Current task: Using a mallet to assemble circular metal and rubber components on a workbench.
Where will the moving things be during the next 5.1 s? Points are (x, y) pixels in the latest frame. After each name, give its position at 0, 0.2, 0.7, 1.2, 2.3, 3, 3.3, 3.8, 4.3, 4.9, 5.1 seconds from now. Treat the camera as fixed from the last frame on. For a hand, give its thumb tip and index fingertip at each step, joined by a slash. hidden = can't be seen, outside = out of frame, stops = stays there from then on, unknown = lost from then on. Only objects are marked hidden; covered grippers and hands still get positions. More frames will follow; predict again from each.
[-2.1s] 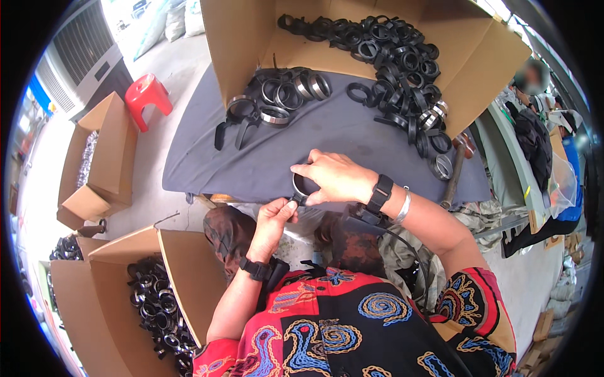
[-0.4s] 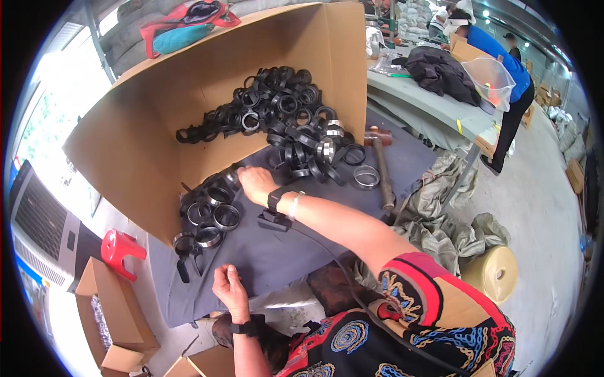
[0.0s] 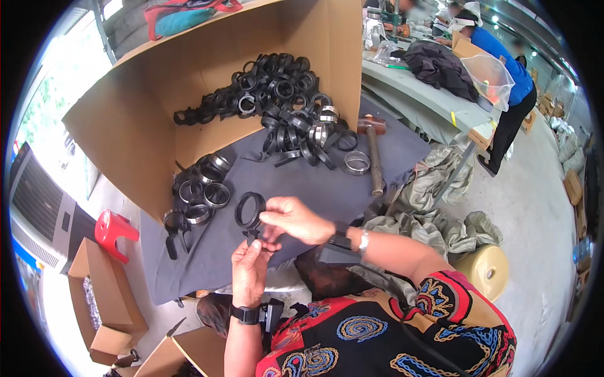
black rubber ring with strap: (249, 210) (239, 230) (238, 223) (220, 231) (234, 257) (237, 259) (233, 258) (235, 260) (208, 231) (179, 195) (185, 203)
shiny metal ring: hidden hidden (299, 211) (246, 247) (269, 222) (235, 256) (232, 256) (231, 259) (205, 229) (179, 193) (185, 203)
shiny metal ring: (357, 162) (360, 161) (305, 208) (292, 215) (334, 183) stops
left hand: (254, 242)/(261, 241) (246, 250)/(250, 258) (253, 245)/(253, 248) (245, 255)/(233, 258) (228, 275)/(238, 283) (237, 275)/(247, 285) (237, 272)/(246, 282) (247, 275)/(256, 282) (237, 275)/(246, 282) (178, 211)/(183, 216) (219, 226)/(220, 234)
right hand: (264, 213)/(262, 216) (334, 178)/(337, 170) (314, 215)/(312, 218) (303, 226)/(304, 219) (288, 227)/(278, 212) (259, 255)/(228, 247) (255, 256)/(226, 251) (238, 270)/(221, 249) (223, 269)/(212, 250) (255, 217)/(253, 200) (270, 186)/(269, 174)

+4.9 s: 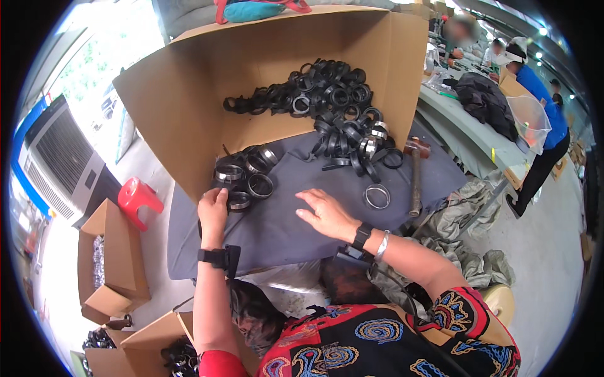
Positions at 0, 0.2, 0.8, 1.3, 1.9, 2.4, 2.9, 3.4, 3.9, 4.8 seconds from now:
shiny metal ring: (229, 173) (235, 185) stops
black rubber ring with strap: hidden hidden (309, 159) (303, 217) (273, 233) (274, 235) (283, 225) (256, 233) (248, 241) (282, 243)
shiny metal ring: (377, 197) (377, 197) (377, 197) (377, 197) (335, 212) (307, 238) (320, 247) (295, 260) (321, 217) (304, 225)
shiny metal ring: hidden hidden hidden hidden hidden (305, 240) (389, 200) (369, 203) stops
left hand: (223, 191)/(226, 196) (261, 214)/(259, 222) (282, 229)/(278, 236) (304, 247)/(306, 249) (294, 242)/(300, 247) (298, 236)/(304, 240) (311, 239)/(316, 246) (285, 253)/(292, 261) (260, 256)/(276, 269) (275, 264)/(279, 273)
right hand: (300, 212)/(301, 196) (319, 187)/(319, 175) (307, 164)/(307, 161) (313, 249)/(313, 237) (344, 222)/(348, 223) (330, 245)/(328, 246) (389, 207)/(388, 200) (311, 238)/(310, 252) (332, 230)/(335, 224) (320, 227)/(299, 213)

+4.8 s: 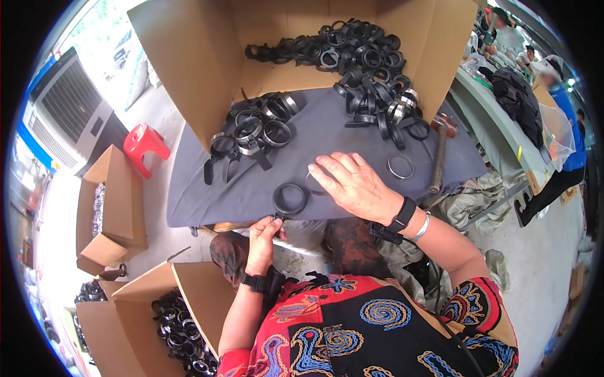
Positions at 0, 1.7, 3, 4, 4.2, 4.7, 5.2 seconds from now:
black rubber ring with strap: (290, 198) (290, 199) hidden (292, 151) (281, 105) (279, 115) (279, 115)
shiny metal ring: (319, 180) (305, 189) hidden (292, 151) (279, 107) (279, 115) (279, 115)
left hand: (279, 221)/(282, 231) (279, 220)/(283, 229) (282, 220)/(287, 227) (236, 182)/(258, 183) (264, 178)/(263, 189) (271, 183)/(268, 187) (271, 182)/(268, 186)
right hand: (335, 185)/(315, 166) (326, 196)/(300, 180) (270, 209)/(269, 185) (286, 169)/(278, 147) (271, 113)/(281, 107) (327, 90)/(326, 90) (341, 85)/(341, 84)

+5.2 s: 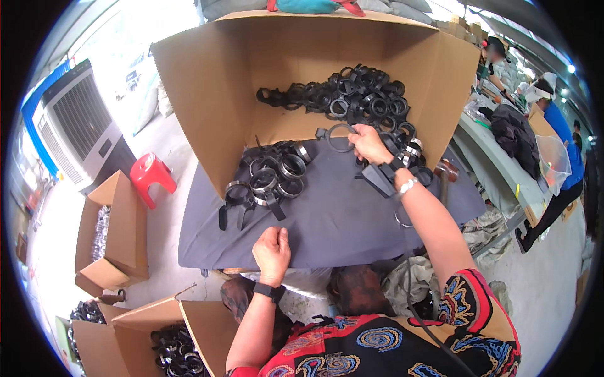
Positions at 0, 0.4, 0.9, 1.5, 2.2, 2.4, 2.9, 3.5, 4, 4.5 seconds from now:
shiny metal ring: (404, 217) (404, 217) (393, 214) (362, 234) (372, 223) (373, 227) (341, 238) (305, 245) (302, 245) (307, 239)
black rubber ring with strap: (341, 138) (343, 247) (312, 248) (305, 245) (306, 245) (306, 245) (307, 245) (303, 248) (302, 247) (307, 241)
left hand: (284, 230)/(281, 233) (316, 264)/(315, 269) (295, 268)/(296, 275) (294, 268)/(294, 275) (295, 267)/(295, 275) (295, 267)/(295, 275) (296, 267)/(297, 274) (298, 266)/(300, 274) (298, 267)/(300, 274) (294, 273)/(297, 273)
right hand: (351, 136)/(351, 135) (351, 235)/(341, 232) (389, 228)/(399, 203) (362, 253)/(368, 213) (363, 233)/(378, 215) (379, 237)/(361, 212) (354, 241)/(331, 230) (317, 257)/(305, 230) (305, 258)/(296, 230) (278, 254)/(282, 229)

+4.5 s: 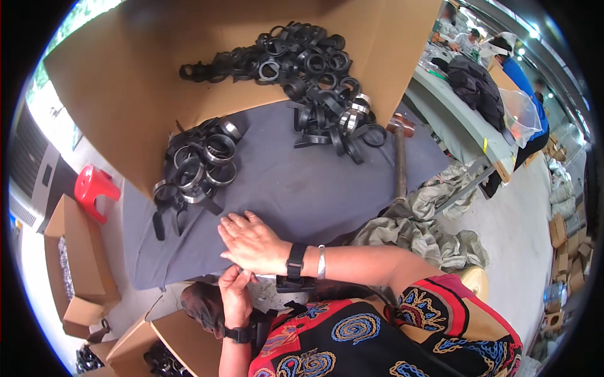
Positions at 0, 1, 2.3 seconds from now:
shiny metal ring: (253, 233) (261, 217) (254, 161)
black rubber ring with strap: (253, 235) (260, 219) (254, 165)
left hand: (249, 271)/(252, 270) (250, 245)/(250, 257) (261, 213)/(240, 190)
right hand: (226, 255)/(224, 225) (343, 124)/(347, 111) (307, 160)/(297, 159)

